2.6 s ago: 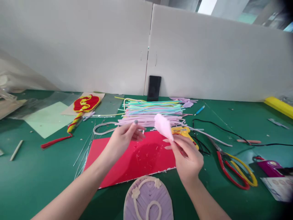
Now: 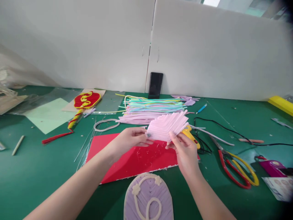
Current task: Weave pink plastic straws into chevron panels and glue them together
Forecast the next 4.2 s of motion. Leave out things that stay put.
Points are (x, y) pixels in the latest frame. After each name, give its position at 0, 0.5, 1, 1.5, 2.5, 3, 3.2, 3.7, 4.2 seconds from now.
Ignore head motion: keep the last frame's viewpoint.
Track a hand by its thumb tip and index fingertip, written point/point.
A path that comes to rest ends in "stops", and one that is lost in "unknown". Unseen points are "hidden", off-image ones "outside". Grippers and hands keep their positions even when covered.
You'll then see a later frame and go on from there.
pink woven chevron panel: (166, 126) (167, 125) (159, 129) (157, 130) (154, 134) (154, 134) (152, 134) (150, 133) (149, 133)
left hand: (152, 135)/(152, 137) (159, 143)/(161, 137) (157, 139)/(157, 137) (156, 138)/(156, 135) (157, 142)/(153, 133) (157, 143)/(153, 134) (155, 141)/(151, 134) (153, 140)/(150, 135) (151, 139)/(149, 134)
right hand: (171, 134)/(169, 136) (171, 134)/(169, 133) (164, 137)/(162, 136) (163, 138)/(161, 137) (164, 138)/(160, 134) (165, 138)/(164, 134) (164, 138)/(163, 136) (167, 136)/(168, 129) (168, 135)/(165, 134)

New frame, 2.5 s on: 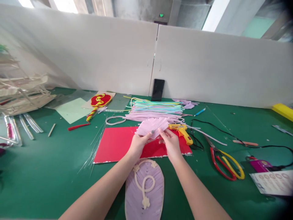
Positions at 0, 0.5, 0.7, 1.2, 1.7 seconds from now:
right hand: (160, 130)/(158, 128) (161, 130)/(161, 128) (160, 129)/(160, 129) (162, 128)/(164, 125) (163, 128)/(162, 128)

